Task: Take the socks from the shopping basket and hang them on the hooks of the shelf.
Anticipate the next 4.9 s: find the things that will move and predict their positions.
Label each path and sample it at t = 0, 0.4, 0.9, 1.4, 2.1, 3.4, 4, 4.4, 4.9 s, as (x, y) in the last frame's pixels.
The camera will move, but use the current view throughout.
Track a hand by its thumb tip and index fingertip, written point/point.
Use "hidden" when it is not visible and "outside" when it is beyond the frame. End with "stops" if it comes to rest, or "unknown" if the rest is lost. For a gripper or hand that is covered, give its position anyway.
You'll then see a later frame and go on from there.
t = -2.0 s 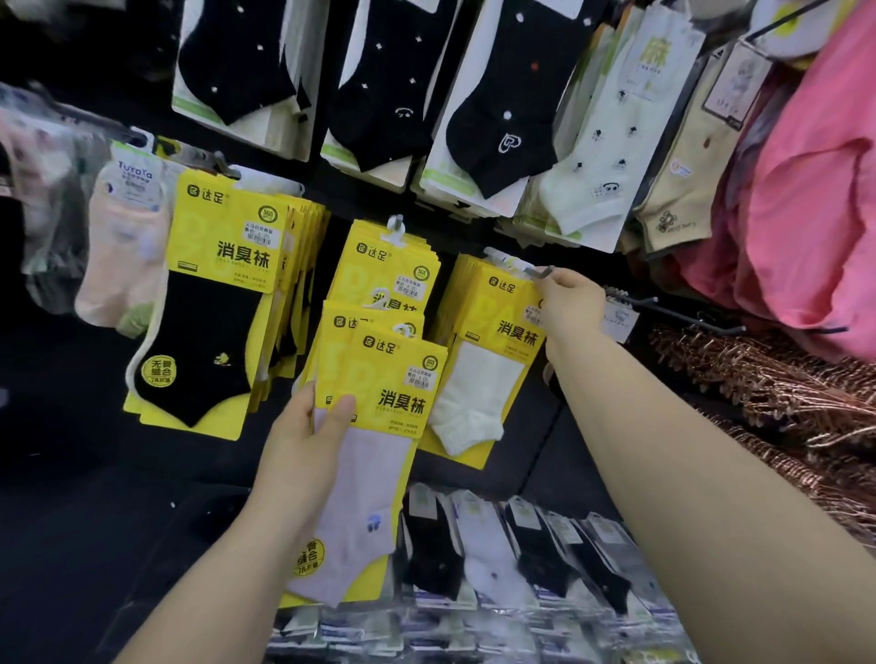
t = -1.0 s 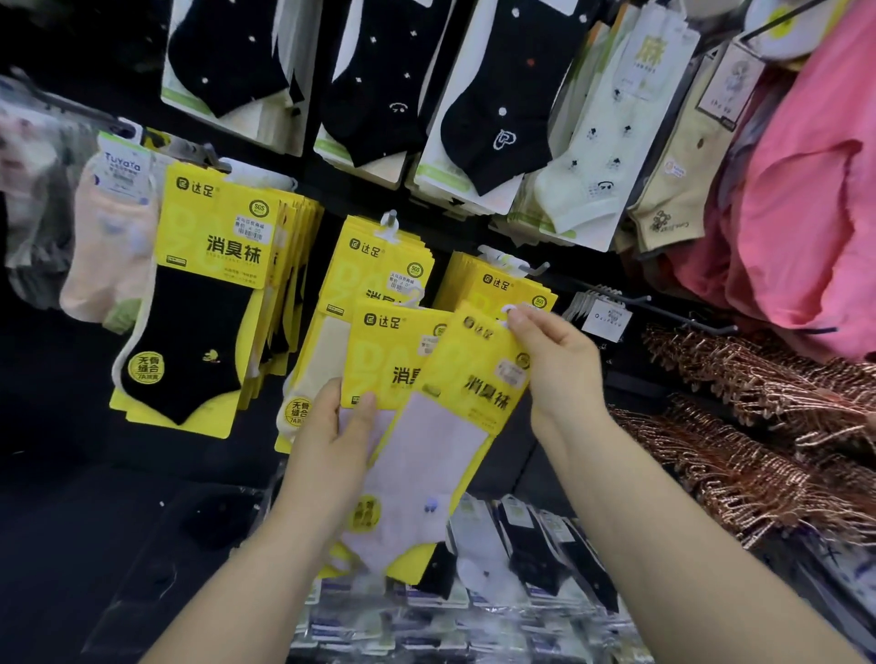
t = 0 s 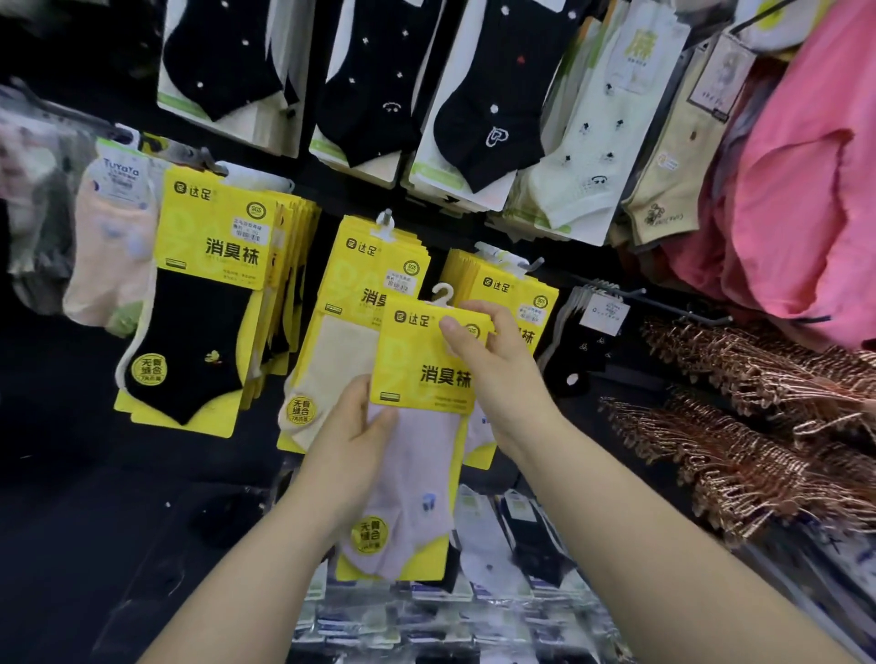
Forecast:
lilac socks on yellow card: (413, 441) (493, 387) (473, 370) (459, 352) (459, 352) (459, 352) (459, 352) hidden hidden
cream socks on yellow card: hidden hidden hidden outside outside outside (501, 403) (488, 390) (523, 303)
black socks on yellow card: hidden hidden hidden hidden hidden (409, 510) (319, 490) (373, 474) (396, 468)
left hand: (392, 405)/(407, 381) (408, 424)/(420, 407) (418, 446)/(433, 436) (409, 622)/(421, 622) outside (447, 538)/(425, 501) (331, 370)/(329, 361) (385, 356)/(385, 350) (422, 351)/(416, 337)
right hand: (444, 320)/(453, 308) (552, 284)/(548, 288) (507, 339)/(513, 354) (455, 627)/(457, 626) outside (477, 543)/(489, 522) (559, 295)/(548, 289) (535, 287)/(548, 281) (433, 334)/(462, 322)

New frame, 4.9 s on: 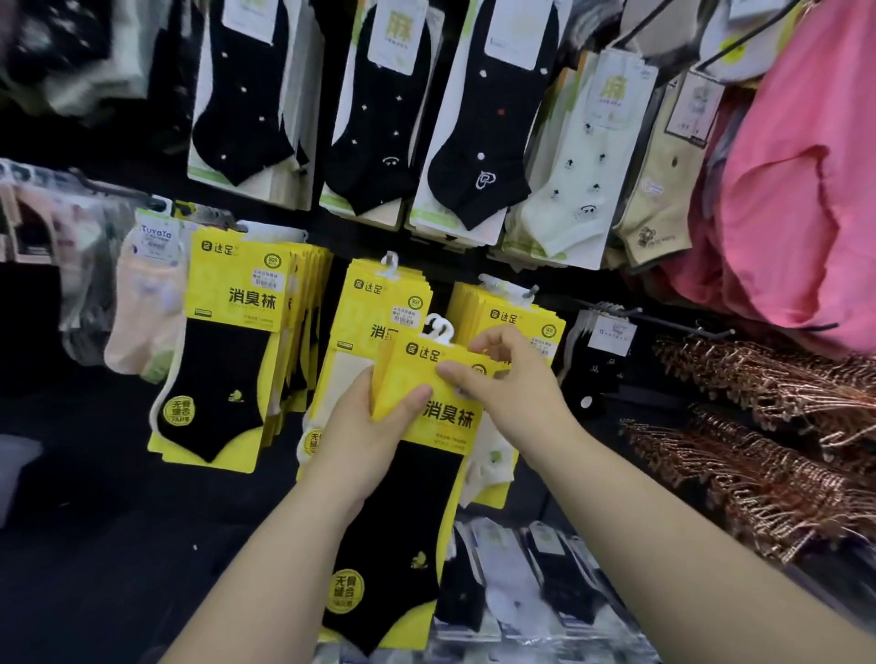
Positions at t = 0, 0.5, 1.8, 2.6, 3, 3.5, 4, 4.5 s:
black socks on yellow card: (408, 493) (500, 440) (509, 332) hidden hidden hidden hidden hidden
black socks on yellow card: hidden (394, 481) (427, 511) (484, 396) (495, 328) (495, 328) hidden hidden
pale blue socks on yellow card: hidden hidden hidden (369, 489) (415, 490) (521, 412) (493, 395) hidden
cream socks on yellow card: hidden hidden hidden hidden hidden (397, 461) (402, 472) (490, 428)
left hand: (428, 379)/(422, 366) (403, 380)/(409, 378) (429, 382)/(433, 383) (369, 379)/(387, 375) (410, 372)/(419, 364) (392, 369)/(410, 368) (394, 370)/(414, 371) (459, 427)/(455, 386)
right hand: (437, 362)/(464, 349) (550, 335)/(550, 329) (455, 378)/(474, 368) (519, 299)/(529, 301) (446, 374)/(469, 359) (560, 312)/(543, 303) (508, 332)/(525, 324) (543, 316)/(527, 315)

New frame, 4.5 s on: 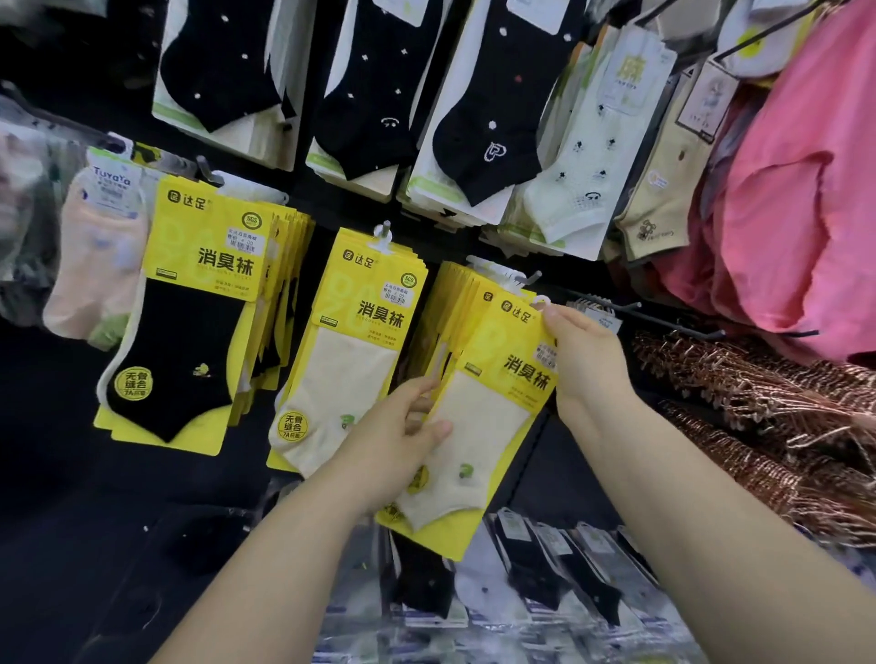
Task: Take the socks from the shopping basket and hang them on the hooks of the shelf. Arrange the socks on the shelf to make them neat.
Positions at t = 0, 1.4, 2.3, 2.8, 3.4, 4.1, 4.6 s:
cream socks on yellow card: (476, 418) (462, 404) stops
left hand: (448, 415)/(445, 372) (420, 529)/(421, 484) outside outside outside outside outside
right hand: (542, 304)/(526, 302) (471, 474)/(500, 461) outside outside outside outside outside

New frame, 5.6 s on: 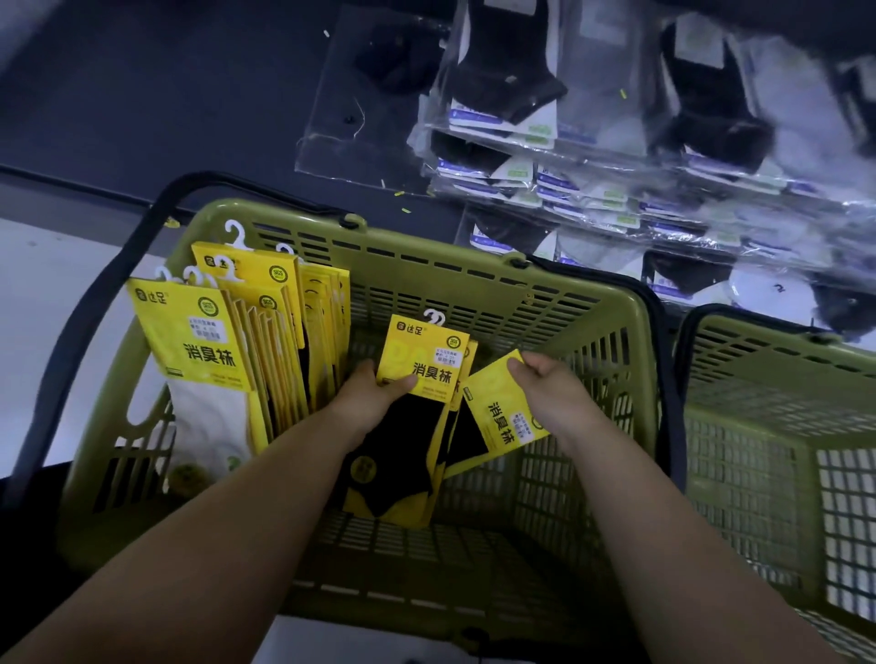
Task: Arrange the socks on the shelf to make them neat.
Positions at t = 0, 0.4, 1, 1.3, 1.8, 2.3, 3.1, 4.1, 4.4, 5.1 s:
cream socks on yellow card: (203, 390) (203, 390) (203, 390) (203, 390) (209, 434) (385, 375) hidden hidden hidden hidden
black socks on yellow card: (407, 418) (417, 373) (301, 410) (94, 274) (91, 254) (212, 249) hidden hidden hidden hidden
black socks on yellow card: (482, 422) (550, 389) (470, 248) outside outside outside hidden hidden hidden hidden
left hand: (416, 376)/(395, 369) (429, 317)/(436, 298) (316, 337)/(332, 275) outside outside (79, 110)/(105, 59) unknown
right hand: (509, 357)/(507, 351) (601, 270)/(597, 281) (620, 73)/(498, 154) (254, 385)/(294, 306) (213, 368)/(242, 316) (476, 153)/(432, 114) unknown

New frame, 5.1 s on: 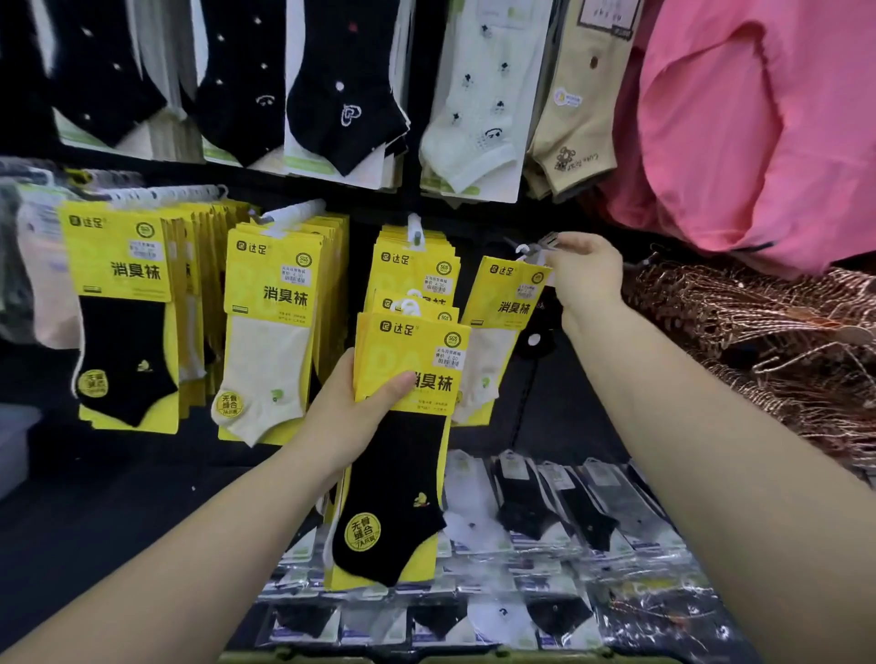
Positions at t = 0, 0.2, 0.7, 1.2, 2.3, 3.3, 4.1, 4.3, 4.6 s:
cream socks on yellow card: (493, 335) (510, 291) (510, 291) (510, 291) hidden hidden hidden hidden hidden
black socks on yellow card: (397, 452) (418, 455) (461, 468) (507, 374) (512, 266) hidden hidden hidden hidden
black socks on yellow card: hidden hidden hidden (388, 458) (512, 420) (504, 271) (504, 271) (504, 271) hidden
white butterfly socks on yellow card: hidden hidden hidden hidden (435, 463) (438, 456) (499, 402) (512, 361) (492, 353)
black socks on yellow card: hidden hidden hidden hidden hidden hidden (407, 425) (389, 422) (388, 429)
left hand: (415, 371)/(398, 349) (433, 368)/(413, 343) (454, 378)/(436, 355) (391, 361)/(379, 352) (430, 348)/(423, 327) (443, 347)/(426, 321) (397, 348)/(400, 333) (383, 343)/(383, 334) (391, 350)/(394, 341)
right hand: (550, 258)/(553, 240) (460, 304)/(476, 314) (488, 329)/(481, 324) (540, 254)/(535, 254) (536, 301)/(534, 282) (456, 329)/(484, 318) (533, 308)/(537, 290) (553, 277)/(545, 257) (528, 275)/(531, 258)

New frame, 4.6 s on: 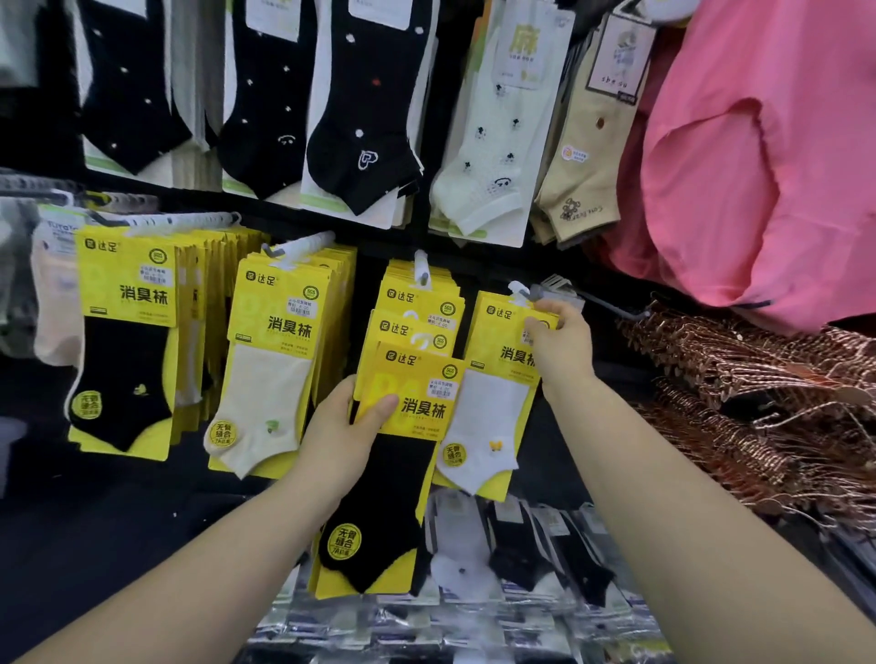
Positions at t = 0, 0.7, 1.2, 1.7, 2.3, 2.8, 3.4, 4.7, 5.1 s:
white butterfly socks on yellow card: (493, 397) (470, 380) (470, 380) (470, 380) hidden hidden hidden hidden hidden
black socks on yellow card: (383, 472) (465, 509) (512, 420) (526, 407) (510, 326) (510, 326) hidden hidden hidden
black socks on yellow card: hidden (405, 491) (381, 475) (384, 470) (412, 472) (512, 428) (497, 384) hidden hidden
black socks on yellow card: hidden hidden (379, 329) (394, 331) (401, 326) (388, 439) (394, 442) (503, 395) (493, 381)
left hand: (391, 389)/(395, 380) (431, 403)/(434, 389) (381, 386)/(385, 378) (390, 385)/(394, 372) (408, 385)/(410, 373) (376, 377)/(390, 373) (388, 381)/(403, 379) (429, 436)/(450, 418) (442, 434)/(463, 418)
right hand: (530, 319)/(534, 302) (486, 381)/(485, 362) (550, 338)/(542, 312) (544, 301)/(536, 292) (458, 338)/(472, 352) (565, 324)/(552, 317) (533, 323)/(572, 321) (523, 292)/(522, 292) (515, 335)/(556, 310)

